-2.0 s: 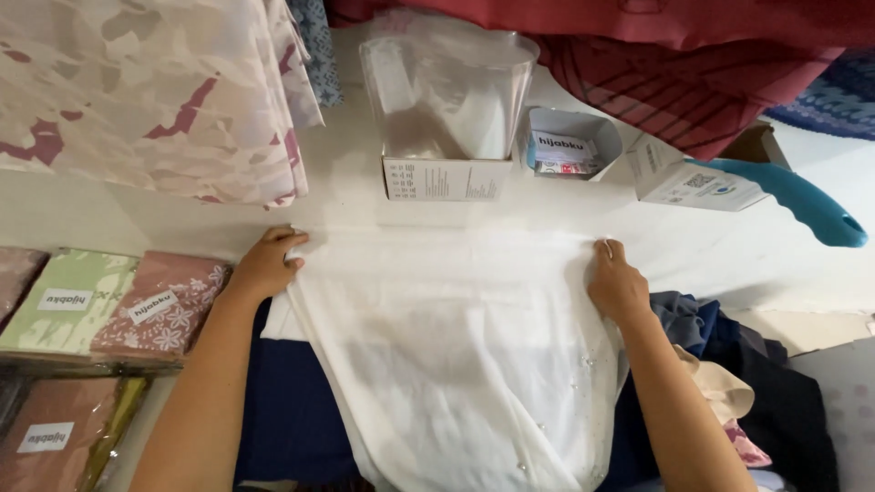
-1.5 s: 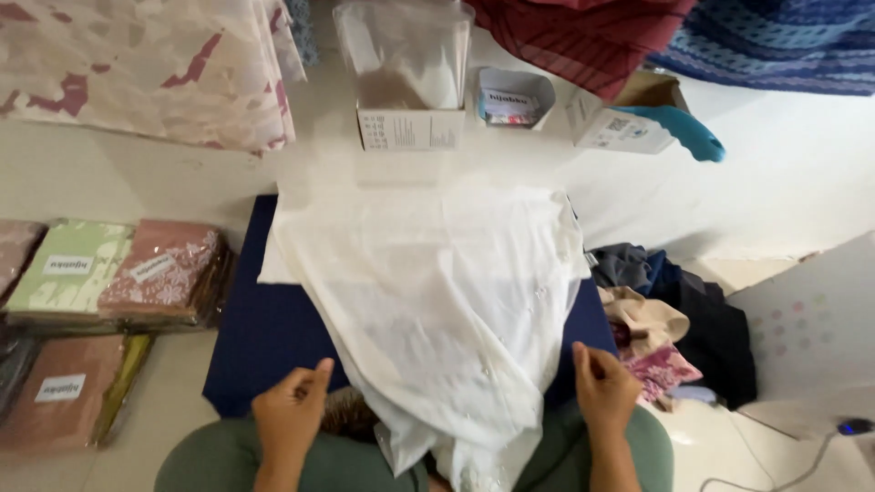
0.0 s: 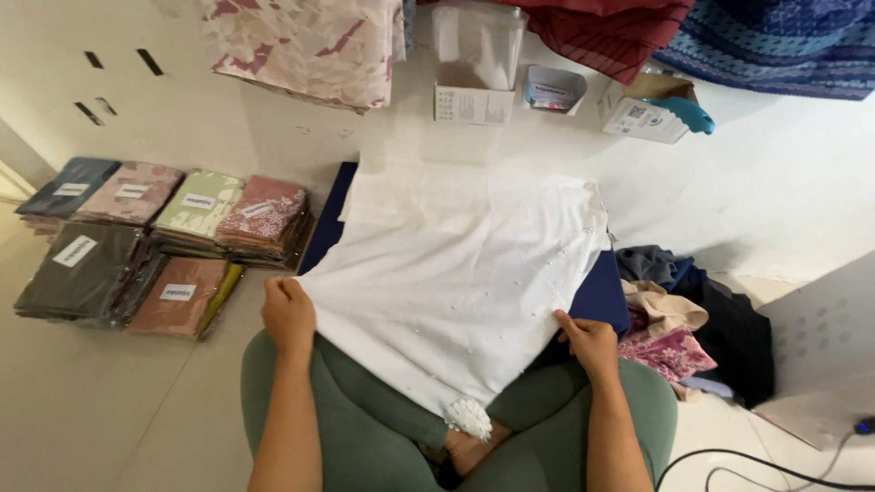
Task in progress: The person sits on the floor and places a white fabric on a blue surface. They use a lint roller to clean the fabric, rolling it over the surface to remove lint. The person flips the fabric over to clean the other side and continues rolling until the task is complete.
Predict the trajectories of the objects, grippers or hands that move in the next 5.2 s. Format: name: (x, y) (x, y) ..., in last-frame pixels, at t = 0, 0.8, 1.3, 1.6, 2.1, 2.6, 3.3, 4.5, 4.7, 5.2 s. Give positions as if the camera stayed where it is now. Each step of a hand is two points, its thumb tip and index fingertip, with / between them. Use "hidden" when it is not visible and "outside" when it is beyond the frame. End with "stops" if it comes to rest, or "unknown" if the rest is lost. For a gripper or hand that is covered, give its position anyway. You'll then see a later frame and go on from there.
white embroidered fabric: (458, 280) (460, 274) (465, 268) (465, 271) (469, 270) (468, 272) (468, 258) (465, 245) stops
blue lint roller: (681, 109) (681, 109) (681, 109) (681, 109) (681, 109) (681, 109) (681, 109) (689, 63) (535, 200) (365, 184)
left hand: (286, 279)/(290, 284) (299, 280)/(296, 287) (297, 280)/(294, 288) (300, 281)/(297, 287) (308, 296)/(308, 287) (325, 256)/(314, 253) (349, 191)/(341, 177) (324, 224)/(324, 213) (315, 219)/(318, 211) (316, 210)/(322, 202)
right hand: (559, 314)/(561, 337) (582, 315)/(578, 307) (577, 302)/(592, 310) (599, 299)/(596, 301) (627, 315)/(649, 306) (626, 306)/(647, 295) (588, 265)/(607, 248) (710, 86)/(729, 64) (566, 238)/(561, 219) (379, 206)/(375, 190)

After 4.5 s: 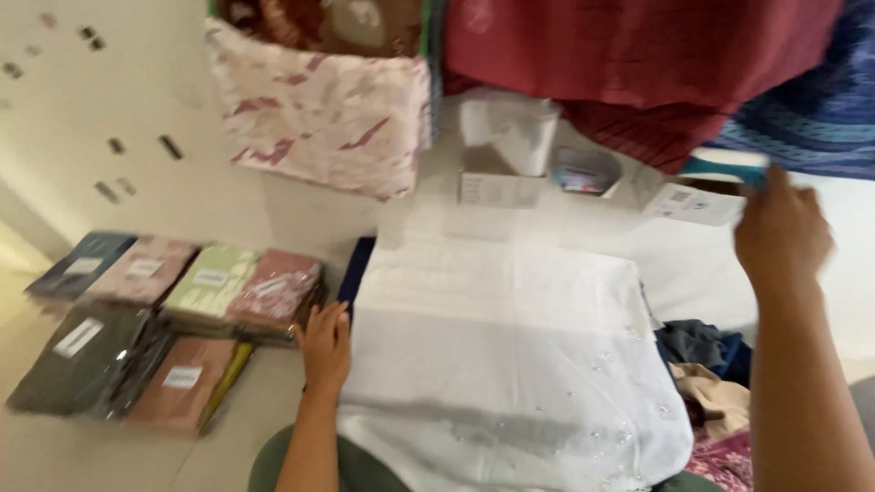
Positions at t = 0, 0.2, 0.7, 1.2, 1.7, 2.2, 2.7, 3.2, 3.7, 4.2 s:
blue lint roller: (736, 172) (575, 304) (390, 273) (484, 406) (446, 256) (516, 425) (500, 262) (580, 417) (566, 270) (630, 401)
left hand: (347, 319)/(346, 306) (338, 315)/(340, 305) (339, 308)/(345, 296) (383, 313)/(371, 289) (409, 321)/(394, 300) (411, 327)/(394, 299) (405, 326)/(389, 300) (406, 331)/(390, 304) stops
right hand: (759, 194)/(778, 172) (611, 347)/(603, 323) (403, 296)/(399, 279) (506, 451)/(494, 423) (449, 279)/(454, 260) (531, 475)/(532, 438) (501, 285)/(509, 266) (586, 467)/(593, 433) (569, 290)/(576, 272) (642, 447)/(651, 413)

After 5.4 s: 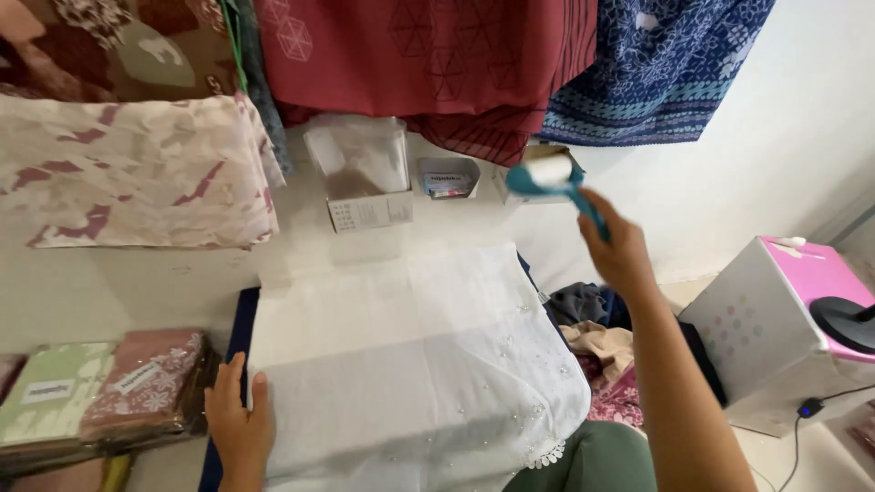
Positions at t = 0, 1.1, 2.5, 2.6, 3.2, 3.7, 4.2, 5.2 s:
white embroidered fabric: (410, 376) (415, 378) (420, 400) (421, 403) (418, 368) (409, 340) (408, 347) (395, 335)
left hand: (263, 379)/(242, 359) (240, 451)/(224, 491) (212, 434)/(222, 436) (205, 417)/(214, 417) (186, 317)/(183, 318) (249, 275)/(244, 274) (265, 299)/(245, 294) (254, 416)/(239, 426)
right hand: (581, 222)/(582, 191) (588, 373)/(585, 387) (600, 376)/(600, 380) (600, 366)/(598, 371) (599, 271)/(600, 271) (527, 244)/(532, 228) (510, 263)/(521, 253) (531, 353)/(537, 351)

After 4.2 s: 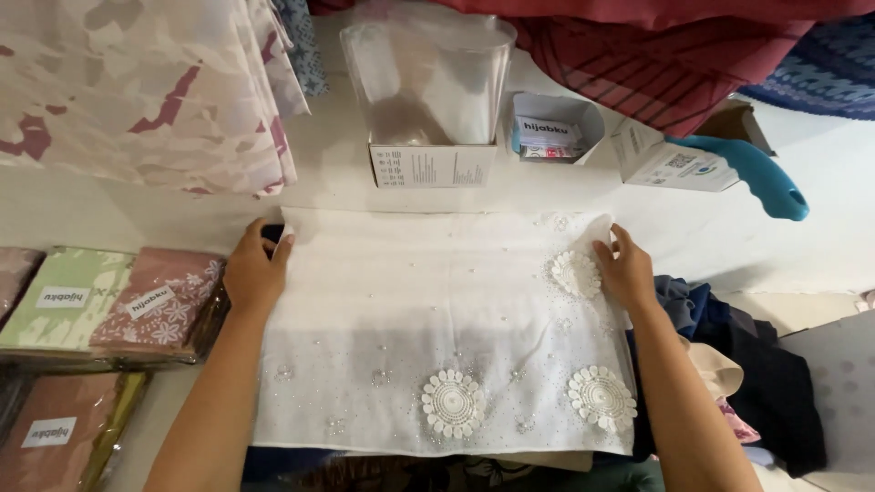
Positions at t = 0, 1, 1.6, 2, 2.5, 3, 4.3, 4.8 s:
white embroidered fabric: (448, 328) (438, 335) (448, 337) (443, 339) (442, 342) (443, 344) (445, 343) (450, 354)
left hand: (289, 238)/(267, 226) (263, 375)/(248, 380) (223, 353)/(226, 359) (224, 356)/(221, 355) (219, 361)/(213, 355) (223, 360)/(214, 354) (232, 339)/(231, 324) (235, 338)/(231, 324)
right hand: (597, 242)/(613, 229) (602, 370)/(610, 367) (645, 366)/(644, 358) (611, 398)/(627, 357) (604, 405)/(601, 380) (620, 398)/(630, 362) (639, 423)/(629, 361) (672, 386)/(678, 331)

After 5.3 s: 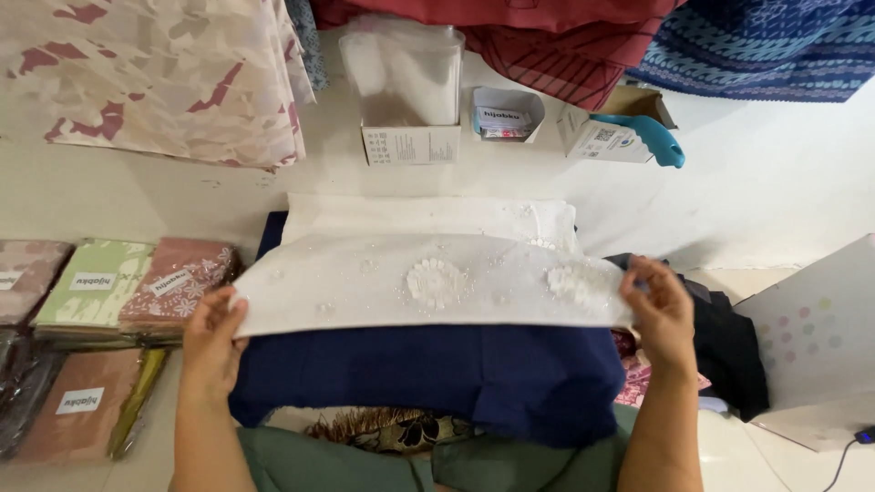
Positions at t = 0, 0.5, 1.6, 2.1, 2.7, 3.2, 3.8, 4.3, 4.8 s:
white embroidered fabric: (431, 267) (425, 287) (423, 297) (429, 289) stops
blue lint roller: (649, 131) (649, 131) (649, 131) (649, 131) (643, 111) (465, 230) (320, 231) (319, 231) (440, 296)
left hand: (244, 300)/(234, 292) (258, 359)/(251, 336) (324, 321)/(307, 297) (322, 301)/(303, 276) (311, 302)/(295, 279) (257, 294)/(267, 278) (293, 309)/(288, 289) (290, 308)/(286, 290) (328, 309)/(323, 285)
right hand: (627, 286)/(634, 260) (590, 356)/(580, 329) (581, 220)/(581, 224) (529, 279)/(540, 252) (638, 118)/(666, 109) (502, 266)/(510, 249) (342, 248)/(339, 230) (337, 250)/(334, 232) (469, 318)/(462, 294)

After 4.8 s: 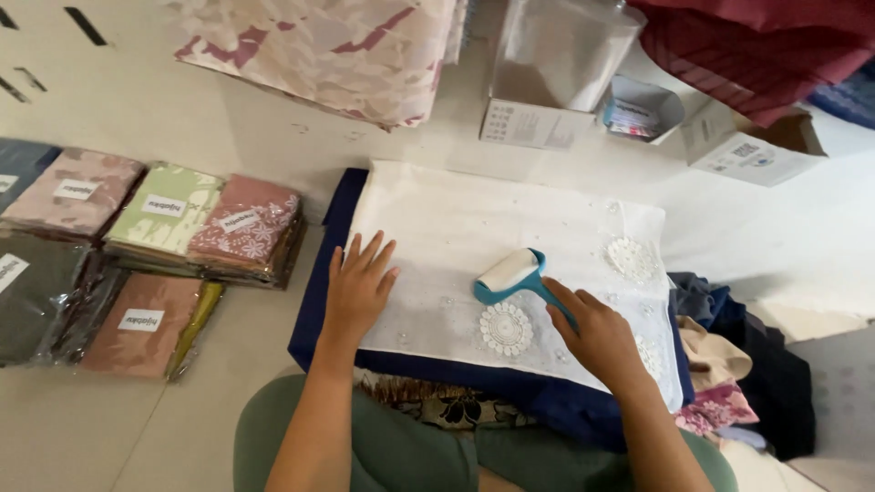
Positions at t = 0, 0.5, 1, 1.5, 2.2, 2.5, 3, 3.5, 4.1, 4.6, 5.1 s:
blue lint roller: (522, 279) (620, 302) (635, 289) (658, 325) (668, 354) (513, 313) (665, 330) (814, 125) (804, 145) stops
left hand: (398, 270)/(395, 244) (404, 277)/(396, 252) (400, 278)/(391, 252) (401, 277)/(393, 252) (401, 277)/(390, 251) (388, 279)/(380, 255) (392, 283)/(379, 255) (387, 284)/(376, 256) (378, 297)/(367, 268) (381, 296)/(367, 268) (375, 290)/(362, 267)
right hand: (552, 307)/(545, 281) (650, 342)/(651, 312) (663, 320)/(667, 293) (702, 368)/(704, 333) (710, 405)/(720, 366) (563, 349)/(549, 319) (723, 393)/(733, 354) (849, 155)/(868, 135) (680, 326)/(678, 319) (681, 318)/(681, 317) (828, 363)/(784, 375)

